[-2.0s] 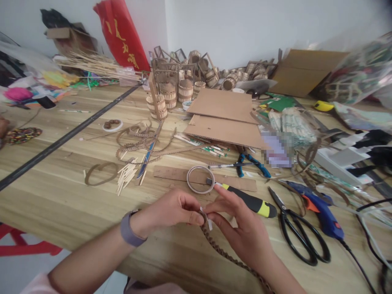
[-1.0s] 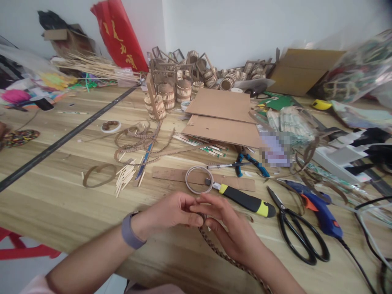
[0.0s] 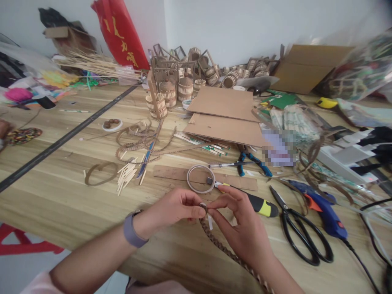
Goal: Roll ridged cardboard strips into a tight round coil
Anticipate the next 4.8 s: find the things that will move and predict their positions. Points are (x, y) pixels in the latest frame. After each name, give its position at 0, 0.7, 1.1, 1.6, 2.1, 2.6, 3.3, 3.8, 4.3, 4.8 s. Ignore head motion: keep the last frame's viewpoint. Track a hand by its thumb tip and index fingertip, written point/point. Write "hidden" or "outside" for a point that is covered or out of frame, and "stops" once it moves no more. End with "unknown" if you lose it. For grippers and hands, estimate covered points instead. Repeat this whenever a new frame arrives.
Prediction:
ridged brown cardboard strip: (216, 241) (214, 244) (214, 246) (214, 248) (215, 251) (217, 245) (215, 225) (221, 221) (227, 222) (224, 225)
left hand: (209, 214)/(204, 215) (209, 214)/(201, 216) (209, 215)/(202, 217) (210, 214)/(201, 216) (212, 227)/(204, 223) (210, 220)/(206, 218) (199, 192)/(197, 195) (201, 201)/(199, 204) (206, 228)/(200, 227) (206, 240)/(201, 238)
right hand: (215, 205)/(218, 188) (215, 205)/(215, 194) (215, 207)/(213, 197) (216, 208)/(214, 205) (221, 201)/(224, 196) (217, 196)/(216, 191) (207, 224)/(205, 218) (215, 220)/(217, 222) (214, 216)/(220, 220) (205, 220)/(213, 216)

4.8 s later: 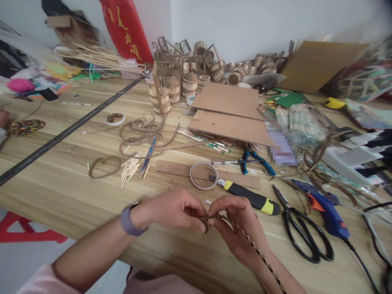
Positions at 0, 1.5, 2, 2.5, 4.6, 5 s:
ridged brown cardboard strip: (228, 220) (231, 207) (229, 190) (232, 196) (210, 190) (213, 193)
large black scissors: (300, 223) (300, 223) (300, 223) (300, 223) (273, 261) (275, 252)
left hand: (210, 235)/(204, 233) (211, 224)/(199, 224) (201, 208)/(200, 210) (209, 202)/(207, 200) (199, 195)/(185, 190) (201, 197)/(184, 194)
right hand: (210, 215)/(217, 212) (208, 212)/(217, 201) (210, 206)/(213, 195) (211, 201)/(223, 188) (284, 241)/(241, 247) (278, 228)/(239, 235)

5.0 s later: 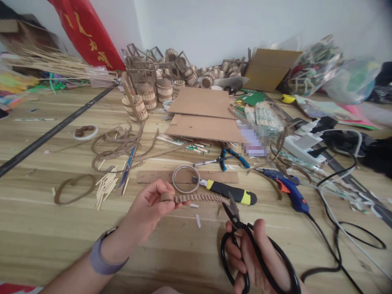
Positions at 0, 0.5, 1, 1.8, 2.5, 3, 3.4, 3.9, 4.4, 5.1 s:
ridged brown cardboard strip: (191, 197) (194, 198) (203, 201) (207, 208) (208, 218) (190, 208) (208, 195) (209, 202) (209, 195) (206, 196)
large black scissors: (249, 241) (261, 240) (278, 217) stops
left hand: (179, 204)/(164, 203) (179, 200)/(168, 201) (178, 190)/(177, 193) (192, 209)/(191, 214) (200, 241)/(192, 242) (188, 221)/(187, 222) (192, 207)/(195, 206) (185, 210)/(191, 213) (189, 209)/(193, 199) (187, 209)/(195, 199)
right hand: (252, 217)/(222, 231) (261, 218)/(240, 228) (275, 214)/(281, 207) (202, 206)/(204, 205) (193, 219)/(202, 215) (191, 215)/(192, 203) (194, 205)/(203, 199) (194, 210)/(202, 197) (196, 204)/(207, 195) (196, 206)/(203, 199)

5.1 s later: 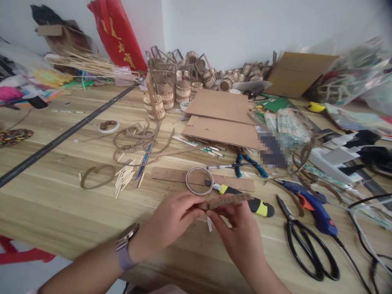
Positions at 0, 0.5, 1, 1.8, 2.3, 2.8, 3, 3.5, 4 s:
ridged brown cardboard strip: (220, 201) (219, 207) (216, 200) (213, 202) (212, 208) (211, 210) (210, 211) (210, 210) (213, 212)
left hand: (200, 210)/(209, 202) (197, 211)/(204, 217) (203, 212)/(209, 195) (201, 212)/(210, 207) (200, 214)/(214, 200) (209, 222)/(216, 203) (211, 222)/(216, 206) (211, 220)/(212, 212) (205, 202)/(204, 195)
right hand: (209, 210)/(217, 203) (208, 212)/(219, 204) (212, 203)/(224, 199) (206, 208)/(215, 193) (209, 208)/(215, 197) (211, 212)/(223, 203) (211, 212)/(222, 206) (211, 209)/(223, 202) (213, 212)/(227, 209)

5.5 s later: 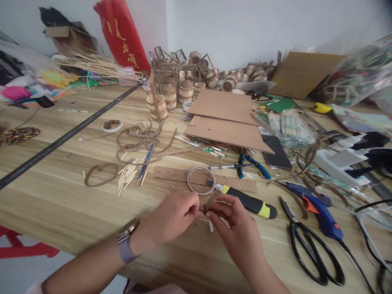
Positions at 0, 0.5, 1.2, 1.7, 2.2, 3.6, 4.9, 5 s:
ridged brown cardboard strip: (210, 202) (208, 206) (212, 205) (210, 207) (214, 206) (211, 204) (207, 208) (204, 210)
left hand: (192, 208)/(192, 215) (195, 208)/(198, 217) (203, 208)/(208, 215) (200, 209)/(203, 216) (201, 208)/(207, 209) (202, 207)/(208, 204) (201, 213)/(210, 202) (201, 212)/(215, 204)
right hand: (208, 210)/(215, 201) (208, 213)/(215, 209) (212, 209)/(224, 206) (213, 211)/(223, 210) (213, 211)/(230, 212) (212, 206)/(228, 207) (205, 211)/(219, 209) (205, 213)/(217, 204)

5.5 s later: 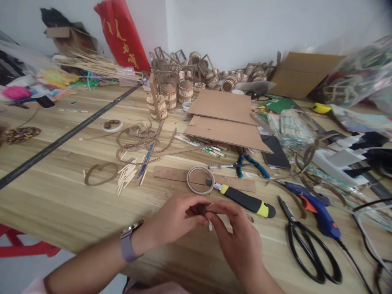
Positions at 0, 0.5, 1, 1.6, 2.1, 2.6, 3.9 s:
ridged brown cardboard strip: (201, 209) (199, 207) (198, 215) (199, 206) (200, 208) (203, 211) (202, 200)
thin white tape roll: (200, 180) (201, 180) (197, 189) (194, 182) (194, 184) (196, 186) (191, 178)
short piece of white tape: hidden hidden hidden hidden hidden (215, 186) (208, 200)
left hand: (210, 221)/(216, 205) (204, 216)/(208, 206) (201, 225)/(202, 216) (201, 213)/(204, 206) (200, 213)/(201, 210) (202, 216)/(204, 211) (207, 208)/(209, 199)
right hand: (212, 209)/(212, 207) (218, 194)/(215, 186) (213, 195)/(209, 180) (220, 194)/(223, 181) (218, 196)/(212, 185) (216, 194)/(221, 186) (213, 198)/(215, 188)

